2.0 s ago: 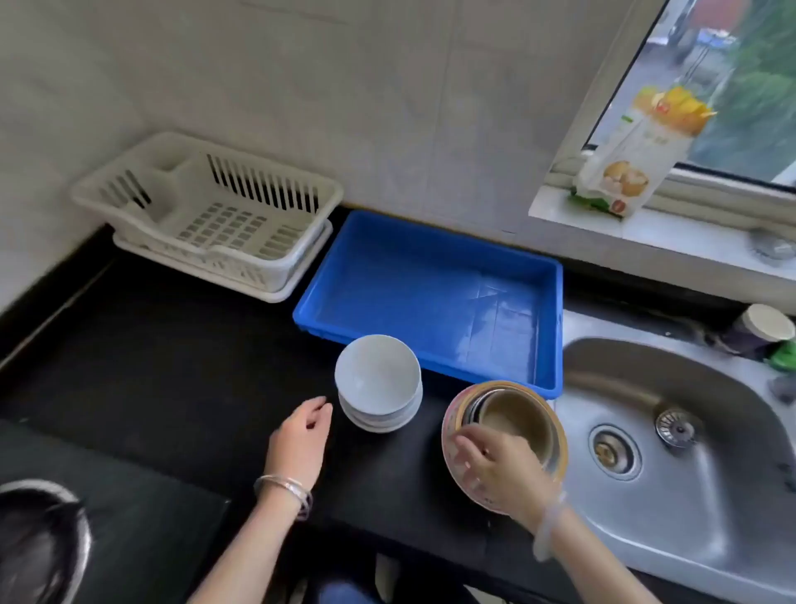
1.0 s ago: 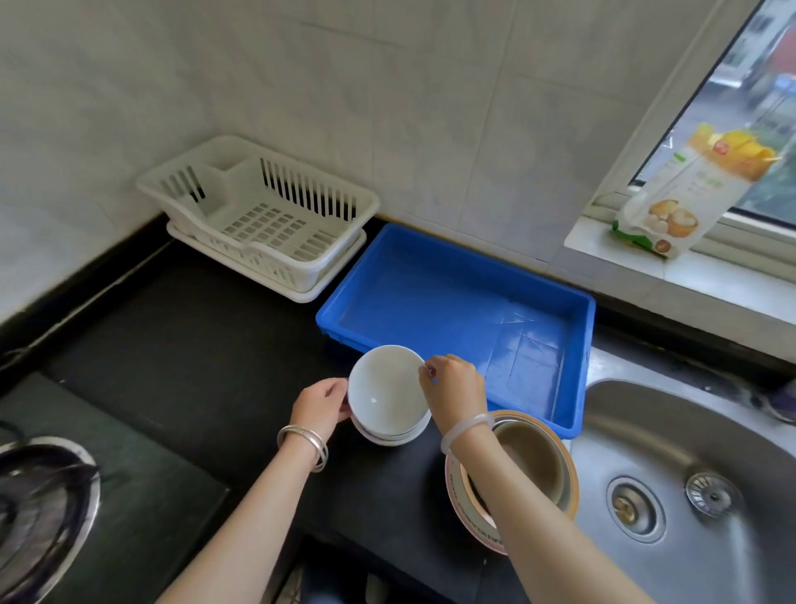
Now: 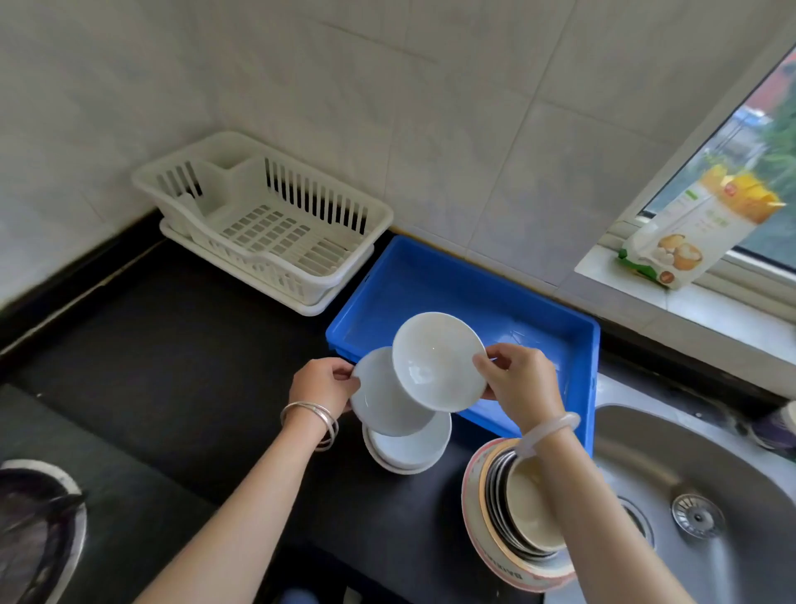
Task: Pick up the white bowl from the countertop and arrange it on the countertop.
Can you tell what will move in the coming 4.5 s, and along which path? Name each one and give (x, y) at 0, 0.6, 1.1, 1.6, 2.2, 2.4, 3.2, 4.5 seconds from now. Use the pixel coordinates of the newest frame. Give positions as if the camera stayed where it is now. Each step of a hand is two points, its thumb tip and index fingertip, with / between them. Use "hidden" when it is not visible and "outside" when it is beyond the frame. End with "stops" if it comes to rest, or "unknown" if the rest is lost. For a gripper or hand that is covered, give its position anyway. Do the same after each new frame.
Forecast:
white bowl: (439, 361) (273, 308) (189, 284) (175, 277) (150, 262) (145, 257) (138, 256) (138, 256)
white bowl: (388, 394) (196, 334) (110, 318) (96, 310) (77, 300) stops
white bowl: (412, 443) (412, 443) (412, 443) (412, 443) (412, 443) (412, 443) (412, 443) (430, 400)
left hand: (359, 377)/(363, 373) (163, 352)/(161, 343) (89, 344)/(80, 340) (83, 335)/(69, 334) (75, 324)/(68, 333) (73, 323)/(68, 329) (168, 344)/(173, 340) (375, 411)/(368, 398)
right hand: (481, 355)/(474, 367) (310, 304)/(303, 309) (221, 290)/(222, 286) (205, 282)/(206, 279) (175, 272)/(182, 270) (168, 267)/(177, 266) (214, 274)/(201, 278) (465, 386)/(466, 390)

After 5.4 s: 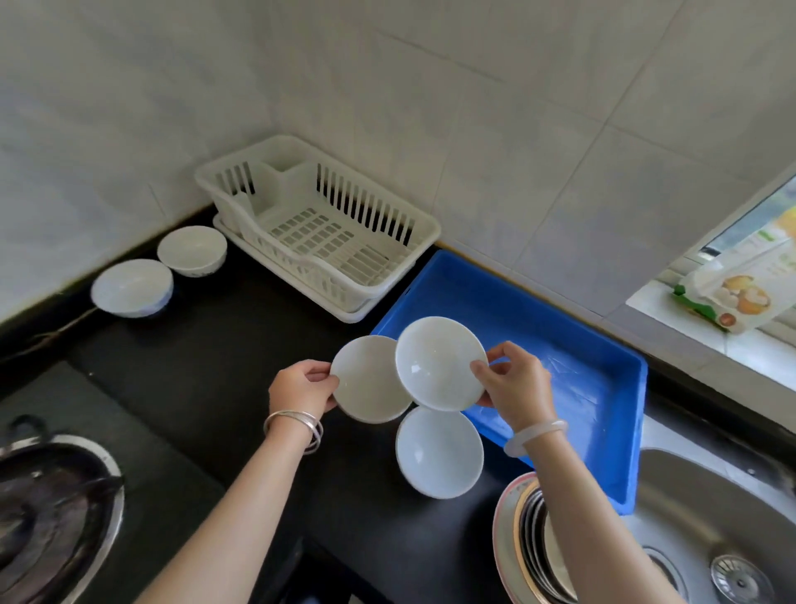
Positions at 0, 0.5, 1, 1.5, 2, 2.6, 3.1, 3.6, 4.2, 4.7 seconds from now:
white bowl: (440, 364) (299, 327) (259, 307) (258, 304) (237, 286) stops
white bowl: (371, 379) (231, 359) (190, 344) (190, 344) (177, 329) stops
white bowl: (439, 452) (439, 452) (439, 452) (439, 452) (439, 452) (439, 452) (439, 452) (435, 447) (452, 434) (438, 397)
large white bowl: hidden hidden hidden hidden hidden hidden hidden hidden (417, 469) (383, 433)
left hand: (334, 381)/(336, 365) (195, 376)/(190, 367) (160, 366)/(152, 360) (172, 369)/(165, 369) (161, 352)/(154, 352) (166, 353)/(162, 353) (285, 399)/(286, 391) (398, 453)/(395, 436) (404, 456)/(399, 436) (352, 439)/(349, 419)
right hand: (478, 363)/(482, 367) (336, 329)/(339, 328) (292, 318)/(298, 310) (288, 315)/(292, 309) (266, 298)/(270, 292) (256, 289)/(266, 290) (365, 346)/(354, 347) (470, 449)/(478, 440) (497, 429)/(493, 436) (477, 397)/(474, 402)

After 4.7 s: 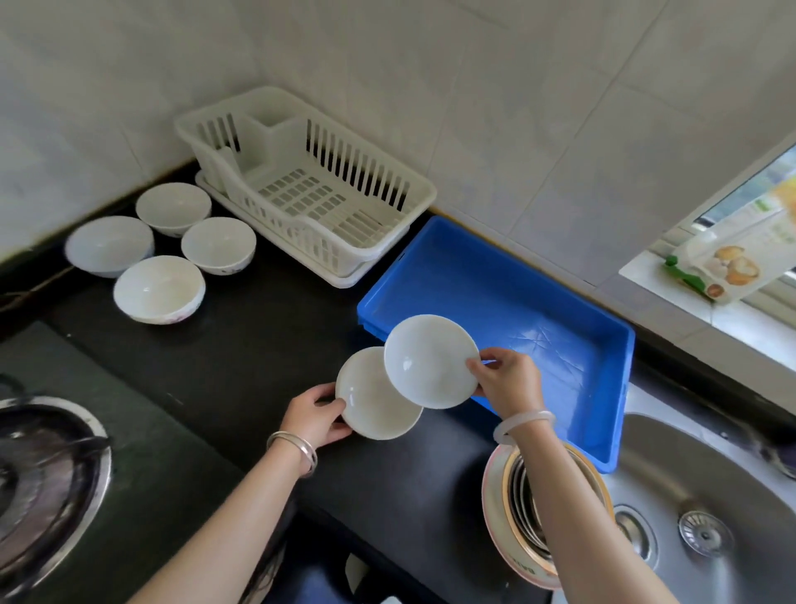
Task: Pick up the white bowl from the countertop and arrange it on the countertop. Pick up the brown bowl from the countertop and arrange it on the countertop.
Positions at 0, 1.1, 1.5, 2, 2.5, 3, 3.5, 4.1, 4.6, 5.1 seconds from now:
white bowl: (432, 361) (298, 301) (292, 296) (280, 283) (274, 281) stops
large white bowl: (376, 396) (211, 341) (213, 337) stops
brown bowl: (574, 499) (574, 499) (574, 499) (574, 499) (574, 499) (574, 499) (576, 509) (626, 517) (652, 500) (527, 420)
brown bowl: hidden hidden hidden hidden hidden hidden hidden (558, 511) (567, 489) (440, 418)
left hand: (345, 402)/(342, 383) (186, 371)/(181, 364) (195, 368)/(188, 361) (198, 364)/(192, 359) (247, 384)/(241, 378) (495, 437)/(494, 423) (539, 479)/(533, 452) (540, 474)/(538, 476) (538, 448)/(536, 457) (399, 401)/(403, 405)
right hand: (471, 360)/(469, 365) (322, 311)/(322, 308) (313, 309)/(317, 304) (305, 301)/(303, 295) (336, 310)/(329, 306) (563, 437)/(556, 427) (598, 496)/(603, 500) (639, 511)/(654, 521) (660, 499)/(660, 489) (543, 414)/(545, 409)

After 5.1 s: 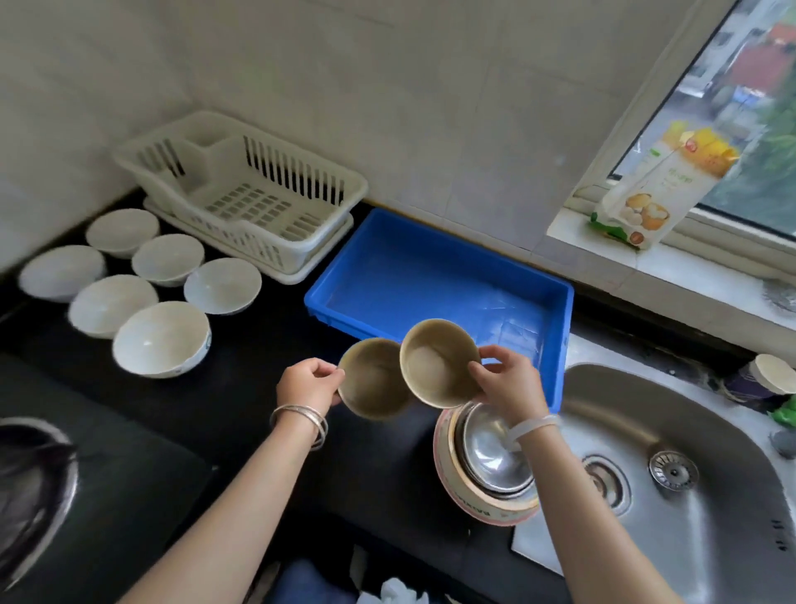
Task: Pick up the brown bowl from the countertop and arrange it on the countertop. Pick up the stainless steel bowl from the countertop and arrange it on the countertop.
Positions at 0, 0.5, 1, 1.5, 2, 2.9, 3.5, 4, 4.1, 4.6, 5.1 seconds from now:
brown bowl: (440, 362) (304, 341) (275, 329) (273, 325) stops
brown bowl: (374, 379) (246, 393) (227, 384) (230, 385) (229, 385) (221, 383) stops
stainless steel bowl: (496, 450) (496, 450) (496, 450) (496, 450) (496, 450) (501, 443) (521, 437) (546, 436) (547, 437) (551, 411) (426, 371)
stainless steel bowl: hidden hidden hidden hidden hidden hidden hidden (490, 450) (491, 450) (485, 419) (359, 402)
left hand: (339, 372)/(342, 374) (207, 409)/(206, 410) (194, 407)/(190, 406) (196, 406)/(190, 396) (185, 405)/(180, 397) (466, 421)/(463, 410) (463, 419)/(466, 406) (472, 416)/(473, 414) (474, 415)/(476, 415) (455, 404)/(455, 402) (319, 412)/(318, 410)
right hand: (471, 363)/(470, 358) (335, 343)/(331, 336) (303, 333)/(309, 324) (297, 334)/(303, 324) (300, 332)/(303, 327) (533, 437)/(526, 432) (550, 430)/(558, 436) (571, 438)/(582, 443) (573, 439)/(581, 443) (576, 415)/(581, 413) (459, 370)/(459, 367)

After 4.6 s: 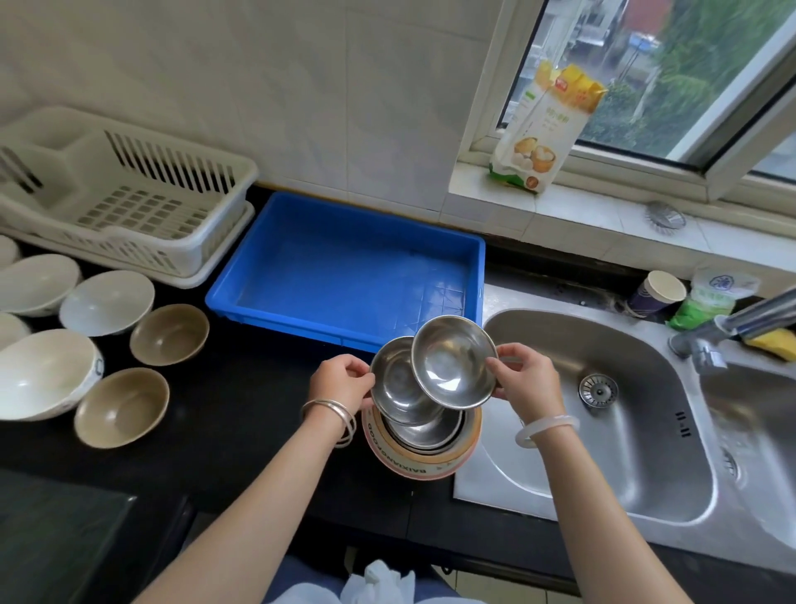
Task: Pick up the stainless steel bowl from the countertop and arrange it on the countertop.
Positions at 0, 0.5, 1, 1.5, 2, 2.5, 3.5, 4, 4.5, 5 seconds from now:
stainless steel bowl: (454, 361) (338, 347) (245, 355) (244, 357) (240, 357) stops
stainless steel bowl: (403, 382) (276, 393) (201, 432) (203, 433) (204, 436) (202, 435) (195, 435) stops
stainless steel bowl: (425, 430) (425, 430) (425, 430) (425, 430) (425, 430) (425, 430) (425, 430) (432, 405) (454, 395) (472, 390)
left hand: (373, 375)/(372, 373) (231, 414)/(228, 411) (158, 465)/(154, 466) (165, 466)/(155, 464) (164, 471)/(156, 463) (152, 461)/(147, 452) (391, 397)/(385, 377) (387, 400)/(383, 380) (389, 403)/(383, 379) (393, 382)/(391, 381)
right hand: (487, 360)/(489, 357) (374, 341)/(373, 338) (283, 349)/(282, 345) (278, 354)/(283, 347) (275, 353)/(278, 350) (275, 352)/(278, 349) (440, 408)/(466, 393) (468, 391)/(469, 392) (489, 390)/(489, 406) (506, 392)/(502, 410)

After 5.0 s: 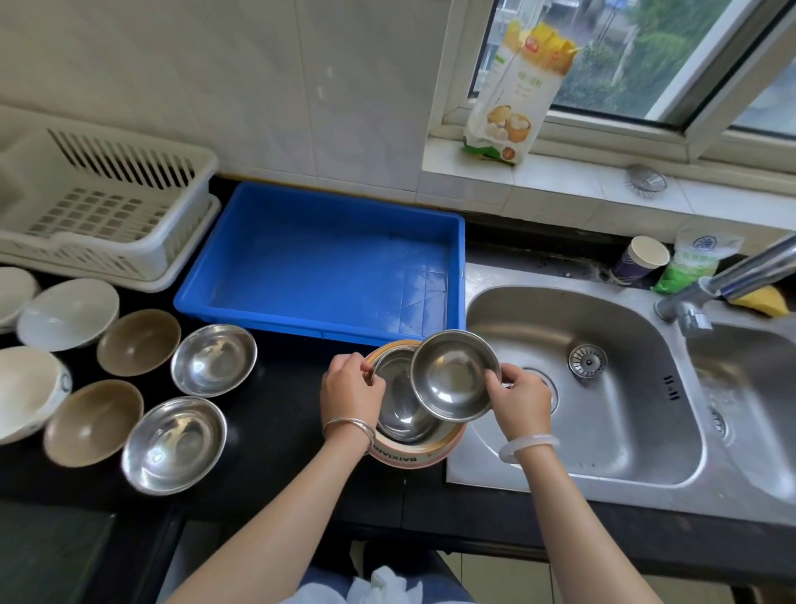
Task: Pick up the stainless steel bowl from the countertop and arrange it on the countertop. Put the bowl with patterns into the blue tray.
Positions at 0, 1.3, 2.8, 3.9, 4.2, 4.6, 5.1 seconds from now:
stainless steel bowl: (455, 375) (290, 361) (289, 372) stops
stainless steel bowl: (403, 397) (287, 459) (259, 455) stops
orange-rimmed bowl: (412, 400) (412, 400) (412, 400) (392, 407) (408, 402) (501, 432) (509, 465)
left hand: (375, 373)/(373, 373) (241, 466)/(241, 463) (233, 430)/(238, 417) (342, 386)/(343, 392) (354, 373)/(363, 378) (448, 391)/(454, 397) (463, 429)/(464, 427)
right hand: (491, 374)/(489, 391) (334, 347)/(329, 355) (373, 339)/(367, 332) (443, 408)/(435, 421) (465, 417)/(458, 436) (562, 464)/(552, 472) (562, 494)/(551, 503)

